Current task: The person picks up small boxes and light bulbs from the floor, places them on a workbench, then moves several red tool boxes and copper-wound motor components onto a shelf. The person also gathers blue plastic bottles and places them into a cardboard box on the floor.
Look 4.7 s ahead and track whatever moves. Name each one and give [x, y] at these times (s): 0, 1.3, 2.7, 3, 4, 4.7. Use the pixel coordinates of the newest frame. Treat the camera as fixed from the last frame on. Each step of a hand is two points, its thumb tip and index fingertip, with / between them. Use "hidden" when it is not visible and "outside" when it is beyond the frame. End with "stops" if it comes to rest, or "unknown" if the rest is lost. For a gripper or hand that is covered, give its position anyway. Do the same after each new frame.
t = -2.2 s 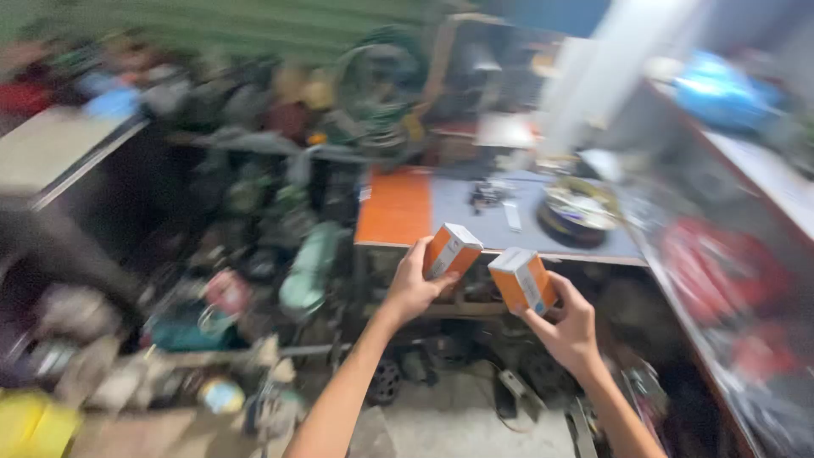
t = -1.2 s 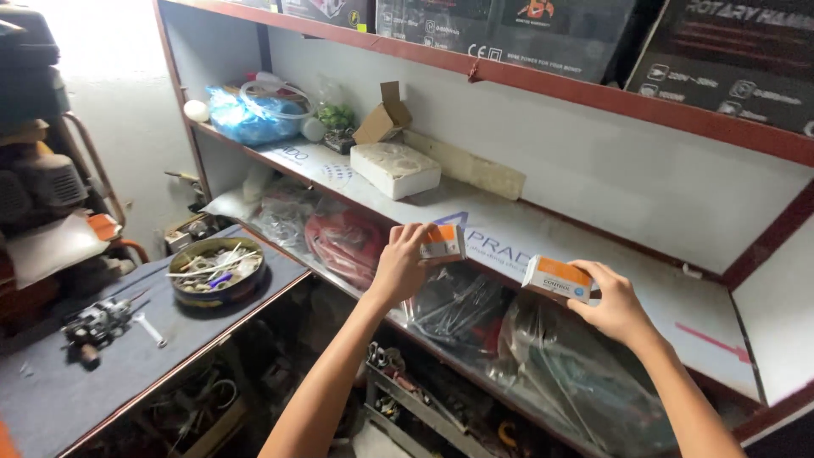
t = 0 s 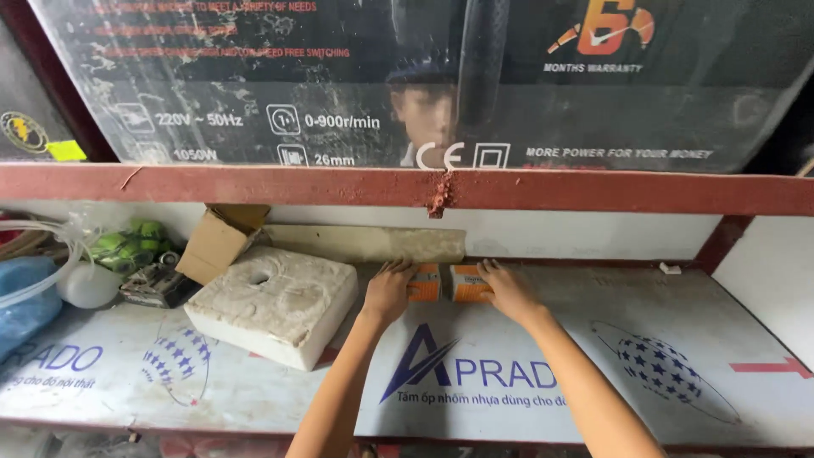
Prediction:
left hand: [415, 288]/[416, 263] [459, 319]/[464, 296] unknown
right hand: [483, 294]/[480, 262] [494, 340]/[506, 323] unknown

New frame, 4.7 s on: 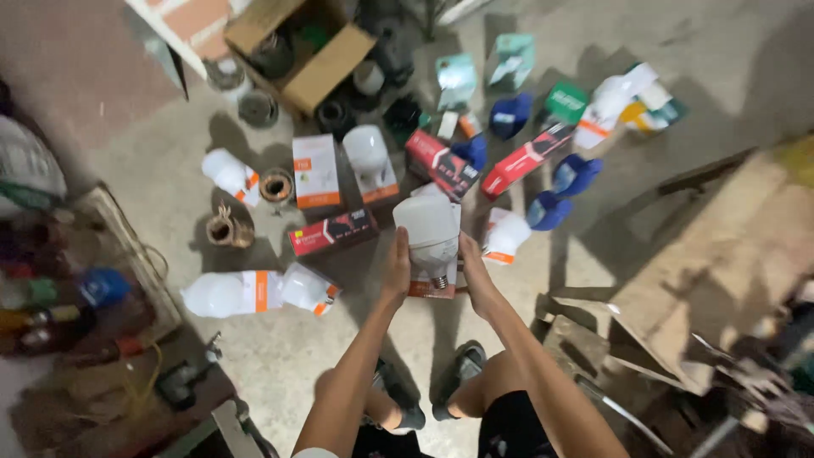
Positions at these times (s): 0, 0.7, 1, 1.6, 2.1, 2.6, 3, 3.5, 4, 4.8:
large white LED bulb: [429, 233] outside hidden hidden hidden outside outside outside outside outside
white and orange bulb box: [434, 267] outside outside hidden outside outside outside outside outside outside
left hand: [400, 233]/[411, 232] outside unknown
right hand: [465, 235]/[457, 232] outside unknown

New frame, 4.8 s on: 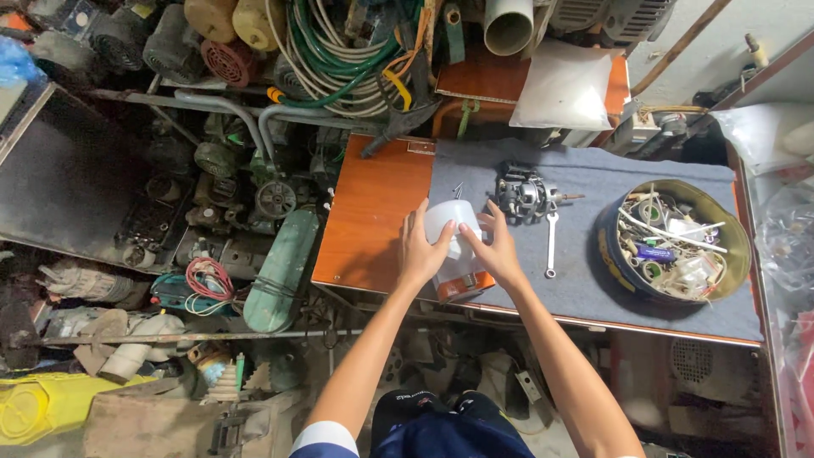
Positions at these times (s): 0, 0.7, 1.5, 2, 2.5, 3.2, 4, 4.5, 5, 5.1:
large white LED bulb: [452, 230] [462, 223] [409, 257] [427, 251] [425, 246] [425, 268] stops
white and orange bulb box: [463, 270] [463, 270] [467, 241] [474, 239] [472, 234] [478, 248] stops
left hand: [451, 225]/[425, 199] [455, 226]/[429, 203] [424, 245]/[386, 236] [438, 240]/[400, 225] [428, 248]/[400, 222] [340, 409]/[277, 398] outside outside outside outside
right hand: [462, 230]/[490, 202] [463, 239]/[492, 205] [446, 272]/[481, 228] [452, 272]/[479, 231] [455, 273]/[464, 228] [358, 386]/[311, 358] outside outside outside outside

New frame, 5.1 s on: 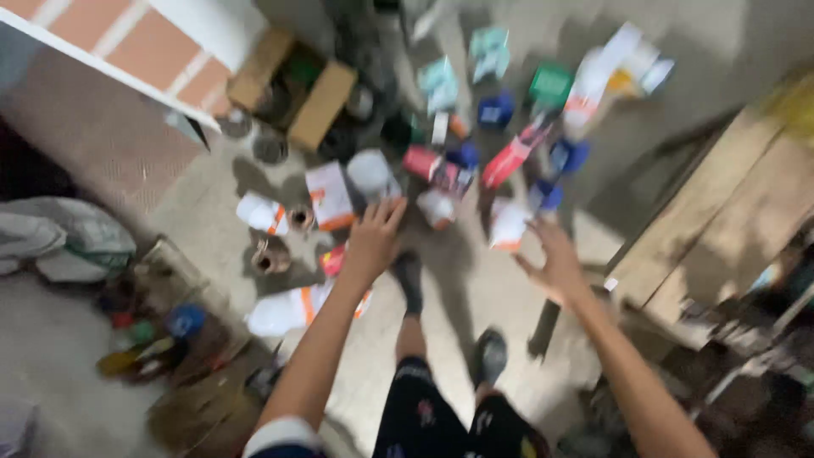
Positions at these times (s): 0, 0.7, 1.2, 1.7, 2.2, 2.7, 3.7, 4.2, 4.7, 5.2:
red and black electric drill box: [438, 170] [438, 170] [443, 171] [441, 157] [546, 217] outside hidden hidden hidden hidden
left hand: [396, 242]/[402, 200] [406, 179]/[422, 156] [413, 171]/[425, 151] [404, 157]/[415, 130] [457, 219]/[479, 148] outside unknown
right hand: [513, 261]/[525, 222] [461, 212]/[473, 178] [466, 192]/[471, 167] [470, 188]/[476, 152] [639, 288]/[688, 205] outside unknown

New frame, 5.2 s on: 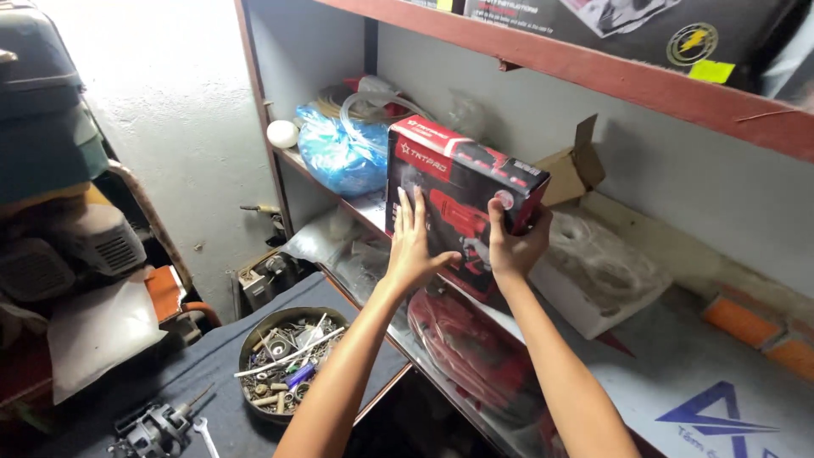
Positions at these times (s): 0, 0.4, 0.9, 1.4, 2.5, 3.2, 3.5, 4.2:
red and black electric drill box: [460, 210] [461, 193] [463, 178] [459, 175] [450, 172] [457, 175] [464, 173] [471, 176]
white foam block: [598, 270] [598, 270] [598, 270] [598, 270] [619, 266] stops
left hand: [461, 259]/[413, 187] [455, 240]/[396, 178] [464, 248]/[416, 197] [462, 240]/[415, 188] [581, 300]/[596, 267] [440, 220]/[413, 190] [450, 246]/[414, 189] [451, 248]/[426, 193]
right hand: [491, 203]/[525, 202] [489, 188]/[526, 182] [495, 169]/[526, 170] [518, 257]/[556, 237] [643, 318]/[662, 301] [482, 247]/[529, 216] [464, 245]/[508, 216] [478, 251]/[516, 227]

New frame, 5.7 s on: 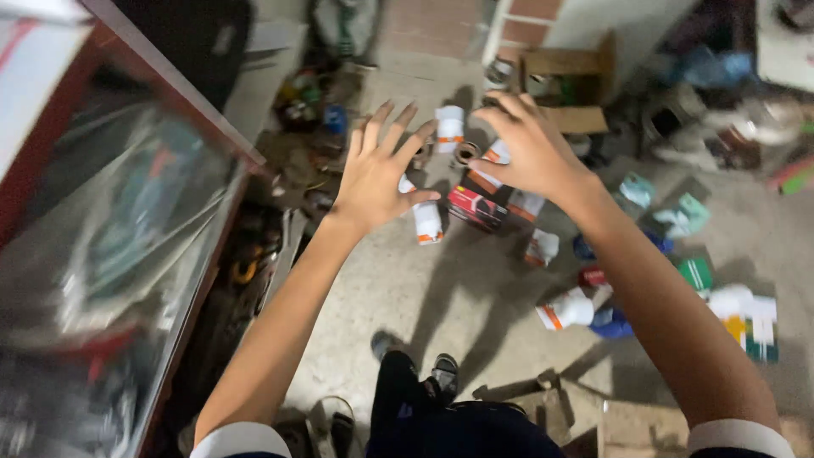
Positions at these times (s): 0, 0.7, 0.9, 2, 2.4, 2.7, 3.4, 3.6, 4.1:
red and black electric drill box: [480, 204] [480, 204] [480, 204] [482, 208] [493, 205] [509, 164] [415, 214] [313, 323] outside
left hand: [434, 198]/[433, 123] [483, 174]/[505, 135] [506, 192]/[536, 155] [459, 212]/[467, 188] [465, 202]/[478, 179] [466, 164]/[485, 129] [353, 263]/[308, 194] [257, 400]/[162, 353] outside
right hand: [474, 166]/[479, 112] [550, 231]/[568, 205] [550, 251]/[570, 225] [497, 229]/[509, 207] [508, 231]/[523, 209] [538, 200]/[554, 164] [482, 208]/[471, 131] [391, 276]/[344, 199] outside

